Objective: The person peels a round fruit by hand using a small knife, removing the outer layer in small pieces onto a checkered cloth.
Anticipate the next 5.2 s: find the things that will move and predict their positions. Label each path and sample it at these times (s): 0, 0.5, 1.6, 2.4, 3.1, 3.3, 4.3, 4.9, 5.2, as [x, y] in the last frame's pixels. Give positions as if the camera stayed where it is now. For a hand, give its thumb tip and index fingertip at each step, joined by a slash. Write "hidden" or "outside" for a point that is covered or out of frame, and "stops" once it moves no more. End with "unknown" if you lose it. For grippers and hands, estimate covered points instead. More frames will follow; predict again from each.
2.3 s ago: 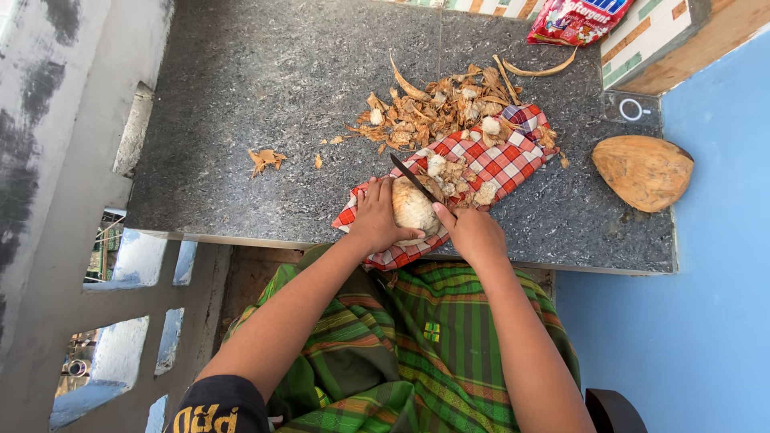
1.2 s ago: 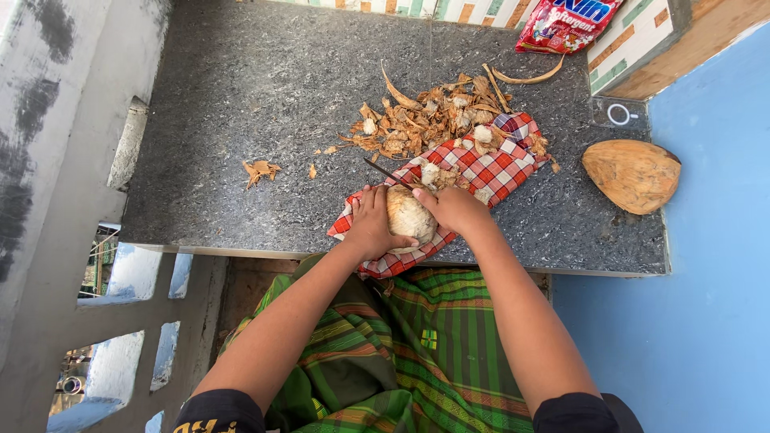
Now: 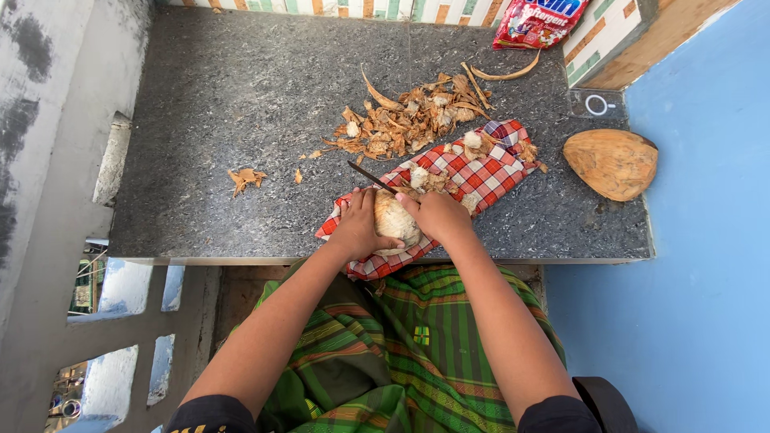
pale round peeled coconut: [393, 219] [396, 217] [396, 219] [395, 219] [398, 220] [396, 219] [378, 207] stops
black-bladed knife: [378, 182] [387, 185] [391, 183] [389, 176] [394, 179] [390, 176] [404, 182] [394, 163] [383, 168]
red and white checkered cloth: [439, 190] [439, 190] [439, 190] [439, 190] [439, 190] [439, 190] [433, 207] [420, 209] [417, 209]
left hand: [403, 252]/[370, 187] [404, 251]/[372, 187] [403, 252]/[372, 188] [404, 252]/[373, 187] [403, 253]/[375, 188] [404, 252]/[374, 188] [372, 237]/[369, 172] [385, 238]/[364, 174] [388, 237]/[362, 176]
right hand: [399, 198]/[424, 220] [409, 204]/[433, 232] [410, 200]/[434, 230] [406, 192]/[427, 220] [415, 196]/[434, 226] [410, 190]/[431, 223] [408, 190]/[410, 225] [409, 188]/[407, 217] [400, 199]/[409, 225]

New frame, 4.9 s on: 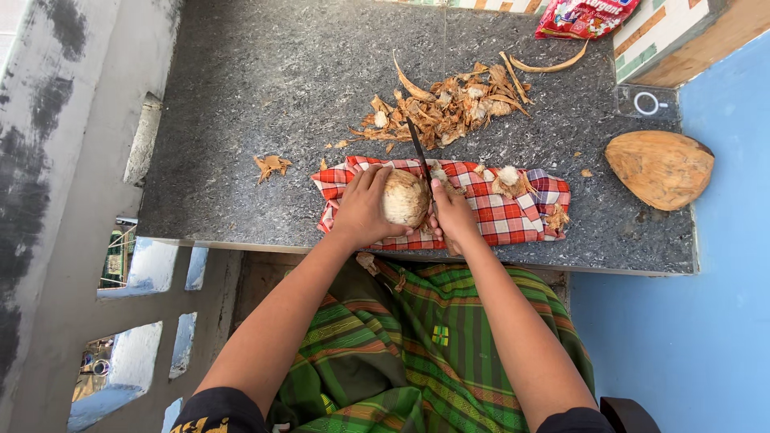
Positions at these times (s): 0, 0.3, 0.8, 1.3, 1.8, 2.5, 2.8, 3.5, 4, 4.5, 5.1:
black-bladed knife: [420, 154] [408, 159] [395, 184] [396, 182] [380, 165] [385, 162] [404, 176] [410, 179] [403, 173] [412, 179] [405, 163]
left hand: [407, 233]/[388, 165] [409, 233]/[385, 167] [415, 222]/[363, 174] [414, 225]/[363, 174] [413, 225]/[367, 177] stops
right hand: [435, 181]/[431, 212] [424, 193]/[432, 221] [412, 206]/[434, 226] [416, 208]/[436, 230] [399, 183]/[422, 207] [406, 182]/[427, 207] [424, 204]/[442, 232] [430, 205]/[445, 227] [424, 198]/[439, 223] [431, 204]/[442, 223] [423, 182]/[439, 212]

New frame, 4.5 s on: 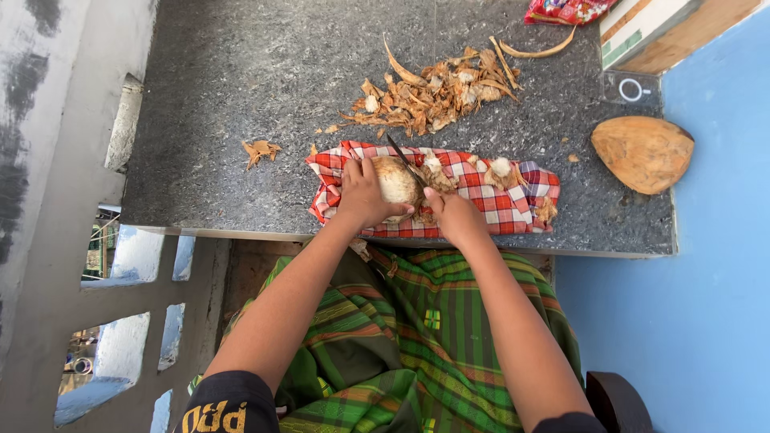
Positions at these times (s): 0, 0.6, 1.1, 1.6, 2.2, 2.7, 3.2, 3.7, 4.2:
black-bladed knife: [408, 164] [400, 149] [393, 173] [394, 184] [390, 176] [375, 162] [385, 147] [417, 171] [405, 189]
left hand: [412, 212]/[365, 159] [408, 213]/[367, 161] [410, 210]/[351, 155] [412, 204]/[356, 167] [411, 208]/[356, 163] [412, 210]/[359, 166] [413, 211]/[359, 166] [410, 220]/[377, 150] [398, 228]/[379, 164]
right hand: [428, 188]/[437, 207] [418, 167]/[433, 197] [417, 195]/[441, 215] [411, 204]/[440, 220] [405, 195]/[433, 209] [399, 182]/[423, 199] [403, 162]/[432, 188] [421, 212]/[425, 220] [411, 229]/[414, 238]

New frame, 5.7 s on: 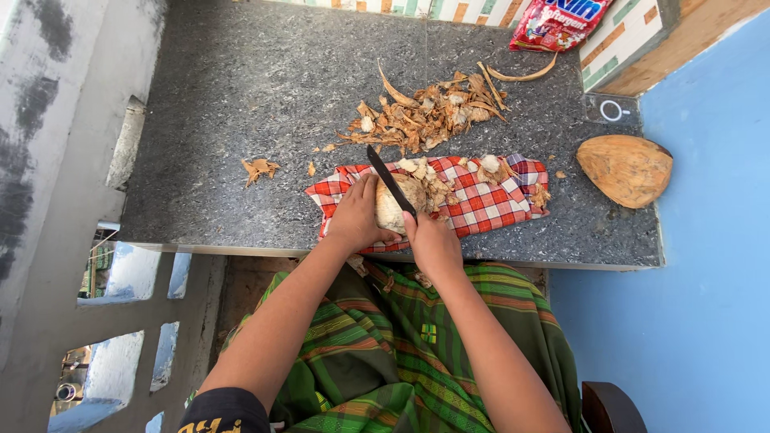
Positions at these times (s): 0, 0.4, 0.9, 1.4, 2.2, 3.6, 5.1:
black-bladed knife: [392, 185] [392, 173] [416, 177] [406, 193] [407, 186] [412, 179] [411, 174]
left hand: [398, 241]/[373, 174] [398, 238]/[372, 173] [398, 244]/[373, 174] [414, 235]/[372, 172] [408, 231]/[376, 170] stops
right hand: [406, 213]/[418, 231] [406, 202]/[416, 226] [426, 200]/[430, 224] [420, 229]/[425, 242] [419, 219]/[421, 240] [425, 204]/[429, 238] [423, 192]/[430, 227]

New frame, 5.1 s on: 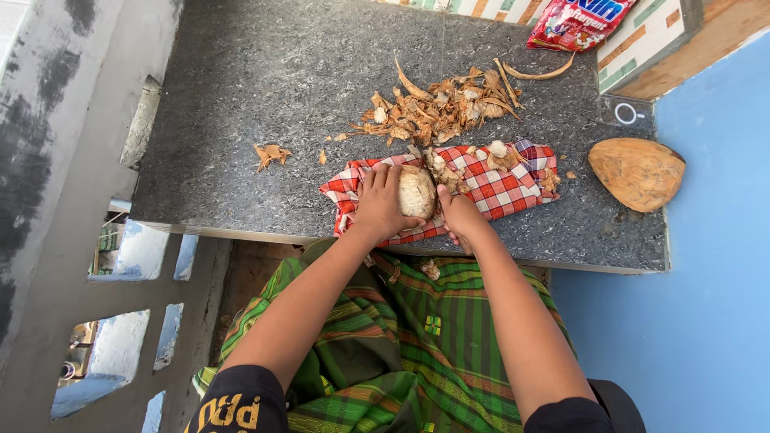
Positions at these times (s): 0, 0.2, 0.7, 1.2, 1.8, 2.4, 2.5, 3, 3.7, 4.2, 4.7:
pale round peeled coconut: [413, 194] [416, 193] [412, 195] [427, 202] [396, 197] [402, 202] stops
black-bladed knife: [428, 166] [431, 165] [427, 164] [433, 161] [440, 192] [417, 192] [417, 193] [414, 195] [409, 187] stops
left hand: [422, 227]/[398, 165] [422, 226]/[400, 165] [429, 219]/[395, 163] [427, 236]/[421, 167] [418, 203]/[382, 157] [416, 229]/[388, 163] [415, 232]/[391, 165] [409, 234]/[381, 171] stops
right hand: [439, 185]/[445, 219] [443, 184]/[447, 222] [441, 185]/[445, 221] [449, 184]/[447, 215] [446, 210]/[448, 224] [429, 228]/[436, 232] [429, 224]/[434, 238] [431, 229]/[437, 244] [422, 220]/[433, 217] [428, 222]/[435, 222] [428, 217]/[436, 235]

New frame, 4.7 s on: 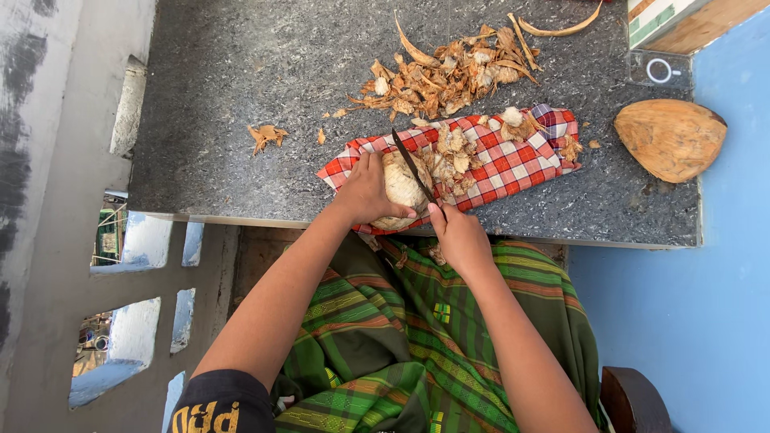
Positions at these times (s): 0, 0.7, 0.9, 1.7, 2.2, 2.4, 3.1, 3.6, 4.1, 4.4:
black-bladed knife: [414, 170] [410, 156] [411, 142] [414, 174] [408, 152] [415, 154] [428, 176] [436, 166] [422, 168] [419, 171]
left hand: [413, 220]/[379, 157] [411, 221]/[379, 157] [411, 221]/[377, 154] [422, 207]/[374, 144] [418, 211]/[373, 147] [416, 214]/[376, 146] [416, 217]/[381, 153] [414, 228]/[401, 157] [422, 218]/[396, 150] [414, 176]/[396, 155]
right hand: [431, 204]/[440, 222] [431, 187]/[441, 215] [431, 168]/[439, 202] [428, 212]/[434, 220] [425, 185]/[435, 206] [428, 170]/[433, 199] [439, 199]/[436, 222] [447, 196]/[440, 220] [437, 208]/[441, 218] [435, 207]/[435, 217]

